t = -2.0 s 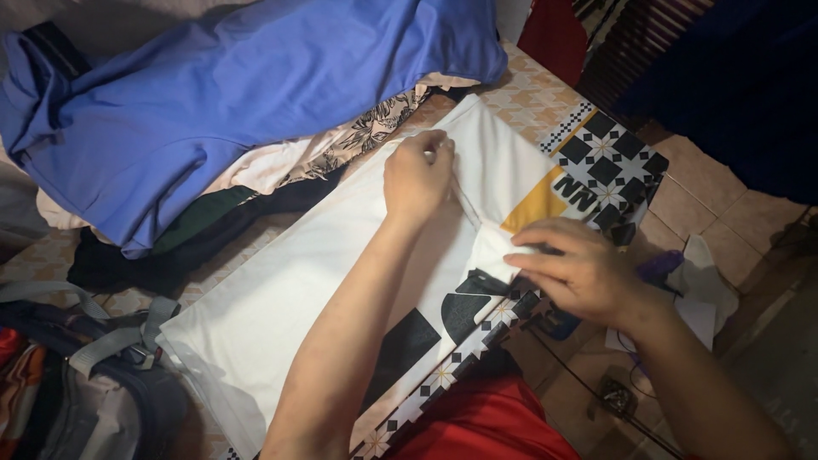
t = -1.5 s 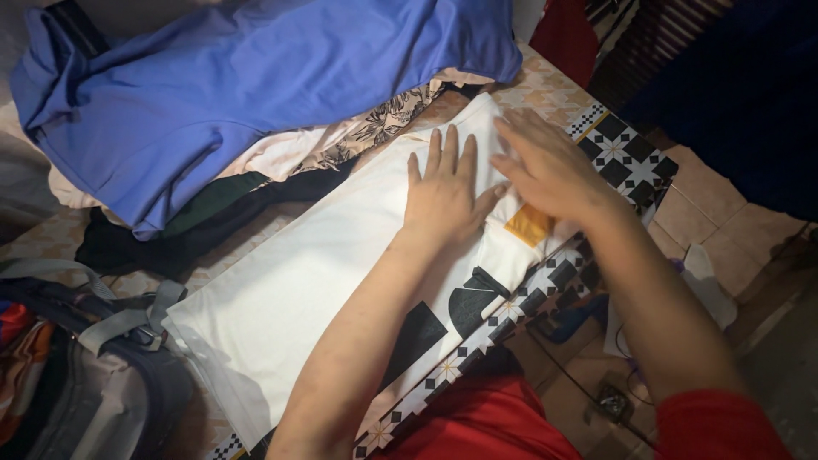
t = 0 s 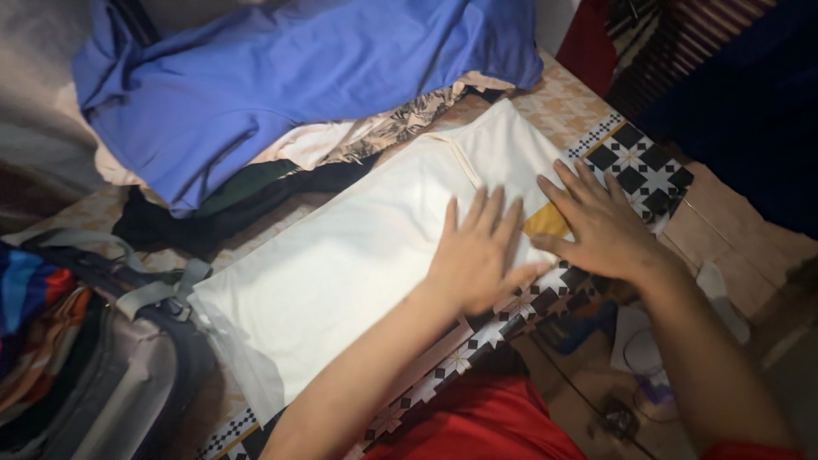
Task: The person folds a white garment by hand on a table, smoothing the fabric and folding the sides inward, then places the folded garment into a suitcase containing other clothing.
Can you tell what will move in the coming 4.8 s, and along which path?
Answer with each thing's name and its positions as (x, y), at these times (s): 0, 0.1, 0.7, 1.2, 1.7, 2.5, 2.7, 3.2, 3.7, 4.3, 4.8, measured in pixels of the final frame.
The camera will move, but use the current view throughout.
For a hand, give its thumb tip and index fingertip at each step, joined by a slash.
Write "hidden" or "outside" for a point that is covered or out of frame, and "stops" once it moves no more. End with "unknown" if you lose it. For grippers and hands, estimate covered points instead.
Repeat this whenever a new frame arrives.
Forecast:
white garment with black and yellow print: (390, 249) (391, 247) (380, 256) (383, 258) (387, 258) (387, 256) (386, 258) (385, 259) (396, 258) (393, 258) (355, 292)
left hand: (544, 267)/(515, 196) (532, 291)/(512, 223) (505, 310)/(499, 251) (505, 303)/(478, 237) (507, 302)/(481, 233) (502, 298)/(480, 240) (500, 300)/(481, 242) (499, 303)/(486, 250) (498, 308)/(496, 257) (495, 272)/(479, 223) (416, 199)/(424, 200)
right hand: (529, 240)/(542, 175) (529, 215)/(540, 174) (464, 163)/(472, 119) (479, 222)/(484, 172) (481, 170)/(480, 141) (482, 223)/(494, 175) (480, 224)/(495, 177) (529, 179)/(528, 136) (550, 164)/(562, 135) (561, 155)/(571, 147) (430, 266)/(430, 243)

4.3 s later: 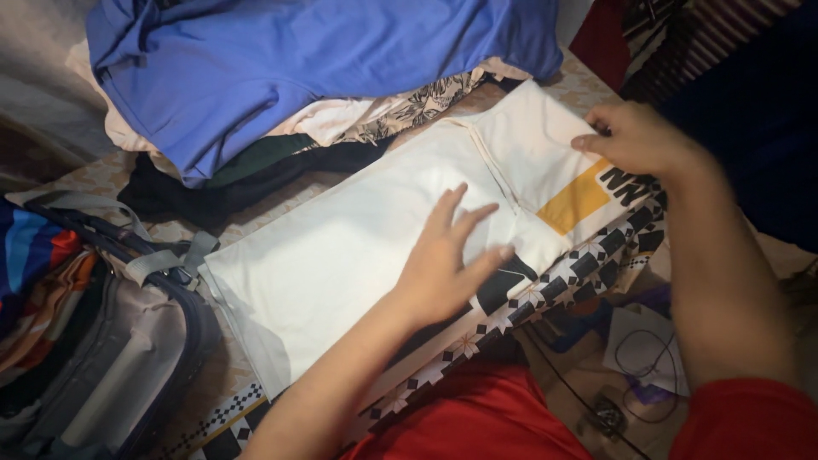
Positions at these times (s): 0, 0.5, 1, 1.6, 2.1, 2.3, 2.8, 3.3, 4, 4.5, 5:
white garment with black and yellow print: (399, 240) (362, 269) (359, 269) (358, 266) (355, 265) (355, 263) (357, 265) (382, 273) (380, 270) (382, 278) (376, 282)
left hand: (507, 255)/(493, 206) (429, 178)/(434, 182) (425, 189)/(425, 175) (418, 199)/(415, 181) (416, 196)/(406, 176) (415, 199)/(406, 179) (416, 179)/(409, 169) (409, 203)/(378, 180) (401, 200)/(385, 159) (405, 205)/(382, 163) (433, 220)/(410, 178)
right hand: (577, 142)/(587, 135) (441, 245)/(441, 223) (553, 279)/(531, 244) (548, 279)/(547, 257) (558, 265)/(559, 260) (550, 276)/(555, 256) (559, 270)/(561, 265) (561, 281)/(560, 270) (480, 329)/(457, 276) (494, 325)/(473, 312) (467, 277)/(463, 252)

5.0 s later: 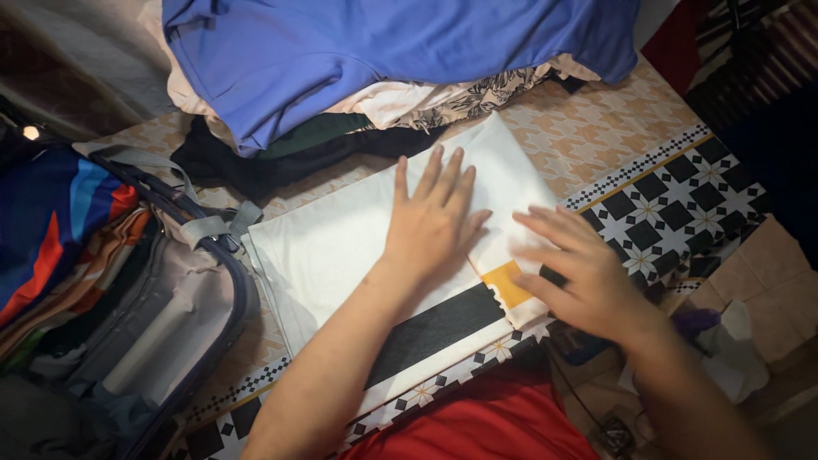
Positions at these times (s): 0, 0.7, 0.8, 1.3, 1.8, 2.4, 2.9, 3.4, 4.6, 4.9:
white garment with black and yellow print: (419, 268) (422, 269) (425, 268) (433, 266) (434, 265) (428, 269) (428, 267) (430, 273) (413, 285) (415, 283)
left hand: (485, 216)/(469, 170) (483, 215)/(458, 160) (483, 215)/(457, 160) (484, 217)/(458, 161) (485, 216)/(460, 162) (479, 213)/(461, 165) (480, 214)/(461, 165) (478, 212)/(458, 165) (353, 281)/(306, 237) (353, 284)/(309, 238)
right hand: (515, 280)/(513, 254) (477, 293)/(497, 217) (478, 293)/(495, 215) (475, 158)/(489, 117) (474, 156)/(499, 106) (491, 243)/(502, 182) (489, 269)/(514, 196) (476, 251)/(498, 173) (432, 230)/(443, 166) (423, 220)/(439, 159)

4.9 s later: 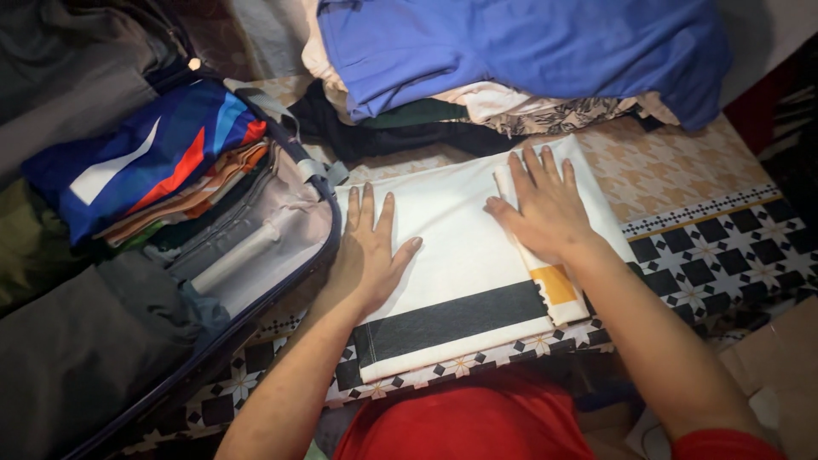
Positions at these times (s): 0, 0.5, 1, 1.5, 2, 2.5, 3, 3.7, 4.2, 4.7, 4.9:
white garment with black and yellow print: (470, 258) (480, 256) (480, 255) (479, 255) (478, 256) (480, 258) (480, 256) (484, 256) (486, 255) (527, 251) (489, 261)
left hand: (417, 243)/(389, 194) (422, 245)/(408, 205) (424, 245)/(410, 205) (422, 245)/(407, 206) (421, 246)/(407, 206) (421, 246)/(408, 207) (421, 246)/(409, 207) (422, 245)/(409, 206) (433, 268)/(427, 219) (485, 225)/(492, 213) (464, 190)/(482, 195)
right hand: (491, 204)/(517, 154) (516, 211)/(536, 167) (516, 215)/(541, 167) (508, 214)/(525, 167) (502, 221)/(507, 177) (525, 194)/(548, 150) (526, 247)/(535, 196) (605, 220)/(620, 182) (616, 222)/(617, 169) (622, 203)/(623, 135) (536, 229)/(506, 182)

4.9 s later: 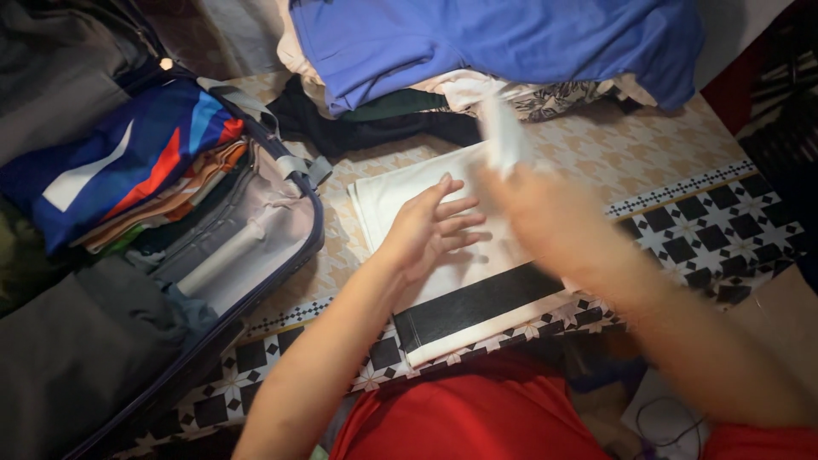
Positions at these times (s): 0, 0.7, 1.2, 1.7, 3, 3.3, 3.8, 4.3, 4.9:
left hand: (443, 180)/(462, 185) (449, 202)/(457, 192) (471, 208)/(476, 186) (446, 222)/(422, 189) (441, 225)/(407, 179) (432, 222)/(384, 182) (433, 232)/(407, 187) stops
right hand: (515, 214)/(482, 169) (543, 250)/(550, 213) (588, 265)/(587, 226) (582, 305)/(583, 286) (434, 203)/(428, 159) (435, 203)/(437, 146) (449, 263)/(454, 200) (451, 272)/(458, 206) (441, 238)/(444, 178)

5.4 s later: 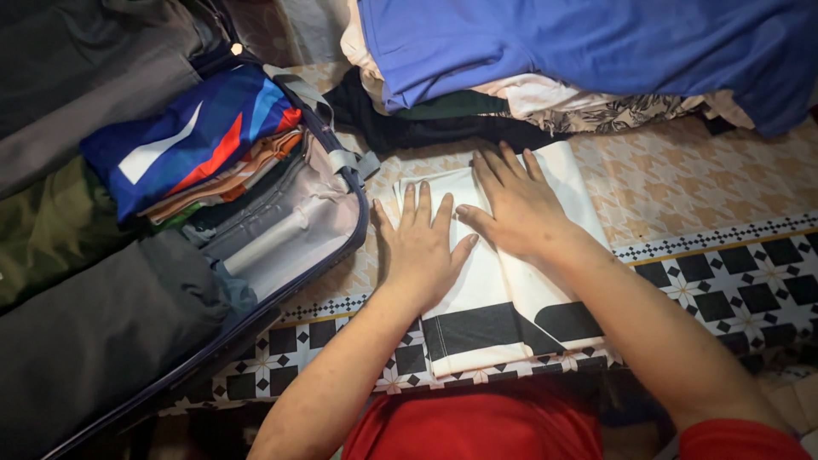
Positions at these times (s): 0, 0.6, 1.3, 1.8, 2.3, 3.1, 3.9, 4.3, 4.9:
white garment with black and yellow print: (493, 258) (498, 260) (501, 265) (501, 266) (500, 263) (499, 266) (511, 264) (508, 258) (564, 253)
left hand: (472, 240)/(446, 195) (473, 241)/(448, 196) (473, 243)/(446, 197) (473, 243)/(446, 198) (473, 242)/(446, 197) (474, 247)/(453, 198) (498, 273)/(502, 248) (495, 272)/(498, 245) (428, 197)/(428, 178)
right hand: (462, 212)/(480, 158) (464, 216)/(481, 155) (500, 231)/(521, 173) (492, 280)/(511, 218) (491, 282)/(511, 217) (558, 244)/(576, 200) (582, 226)/(595, 219) (581, 224)/(592, 218) (635, 212)/(648, 196)

